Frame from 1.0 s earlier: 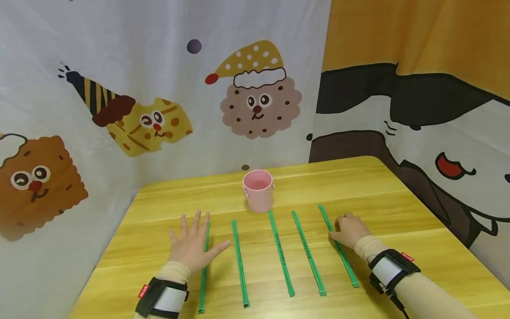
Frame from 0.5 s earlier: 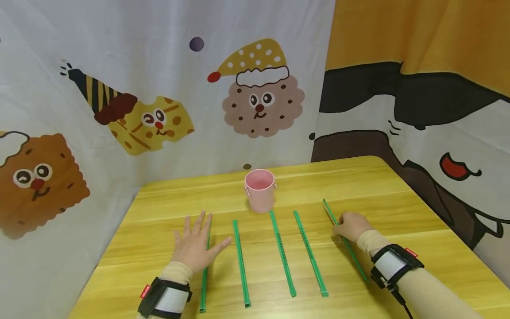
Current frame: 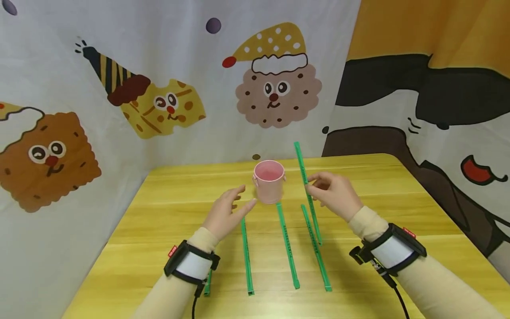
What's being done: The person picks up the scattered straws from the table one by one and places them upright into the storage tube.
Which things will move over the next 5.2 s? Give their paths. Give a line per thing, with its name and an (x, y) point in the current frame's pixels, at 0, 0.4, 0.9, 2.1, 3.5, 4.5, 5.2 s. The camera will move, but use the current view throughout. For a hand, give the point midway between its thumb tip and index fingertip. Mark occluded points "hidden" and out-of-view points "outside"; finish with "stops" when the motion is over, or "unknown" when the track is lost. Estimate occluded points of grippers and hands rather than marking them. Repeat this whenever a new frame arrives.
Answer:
green wrapped straw: (308, 193) (276, 200) (271, 173) (269, 172) (267, 176) stops
green wrapped straw: (208, 285) (208, 285) (208, 285) (208, 285) (208, 285) (243, 183) (278, 184)
left hand: (253, 194) (270, 172) (274, 150) (274, 174) (218, 225) (245, 169) (281, 173)
right hand: (310, 185) (277, 194) (287, 192) (312, 201) (306, 208) (292, 203) (277, 193)

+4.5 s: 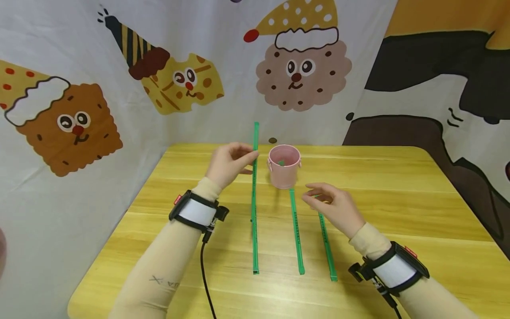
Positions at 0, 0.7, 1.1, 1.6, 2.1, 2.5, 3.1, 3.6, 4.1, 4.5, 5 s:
green wrapped straw: (255, 173) (291, 178) (296, 180) (308, 188) (311, 188) (316, 148) (299, 120) (295, 145) (293, 150) (293, 152) (282, 159)
left hand: (260, 154) (298, 162) (290, 138) (279, 150) (286, 155) stops
right hand: (307, 193) (292, 181) (296, 185) (307, 194) (312, 193) (316, 156) (300, 126) (298, 148) (297, 156) (296, 158) (297, 162)

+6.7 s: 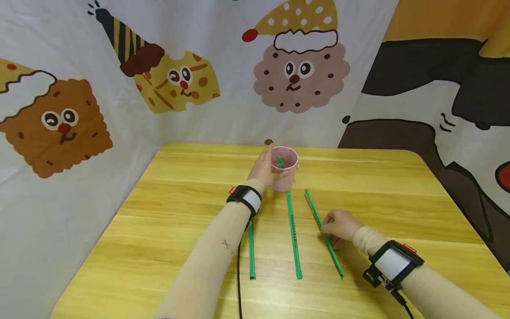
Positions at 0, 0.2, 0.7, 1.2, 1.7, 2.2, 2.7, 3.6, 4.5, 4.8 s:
green wrapped straw: (324, 233) (323, 216) (310, 156) (285, 147) (276, 117) (270, 129) (274, 147) (275, 160) hidden hidden
left hand: (284, 157) (284, 154) (294, 136) (292, 126) (279, 99) (271, 116) (278, 141) (278, 154) (256, 192) (254, 214)
right hand: (326, 231) (325, 214) (312, 164) (288, 159) (295, 167) (303, 164) (292, 162) stops

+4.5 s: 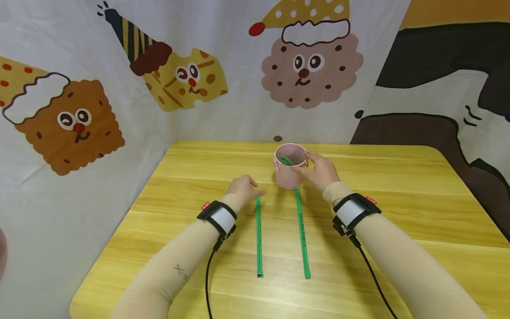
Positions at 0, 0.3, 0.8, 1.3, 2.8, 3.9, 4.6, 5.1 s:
green wrapped straw: (259, 235) (259, 235) (245, 215) (246, 159) (303, 143) (333, 108) (310, 144) (307, 156)
left hand: (263, 191) (262, 212) (255, 196) (254, 139) (280, 142) (289, 157) stops
right hand: (302, 159) (302, 159) (303, 161) (302, 153) (298, 148) (326, 113) (310, 145) (306, 157)

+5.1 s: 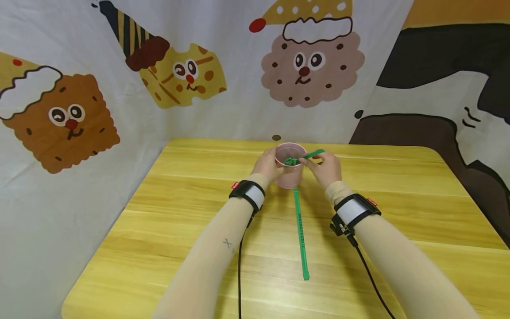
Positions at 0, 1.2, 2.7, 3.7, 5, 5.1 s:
green wrapped straw: (301, 234) (301, 234) (337, 210) (304, 164) (283, 118) (284, 125)
left hand: (289, 157) (288, 156) (285, 146) (313, 145) (289, 101) (290, 109)
right hand: (306, 157) (319, 186) (337, 208) (306, 185) (317, 221) (318, 222)

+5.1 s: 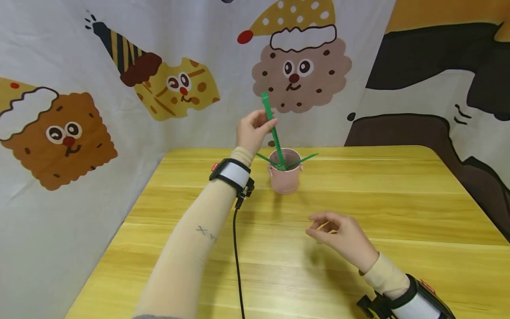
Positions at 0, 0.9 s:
green wrapped straw: (274, 131) (279, 154)
left hand: (279, 115) (283, 161)

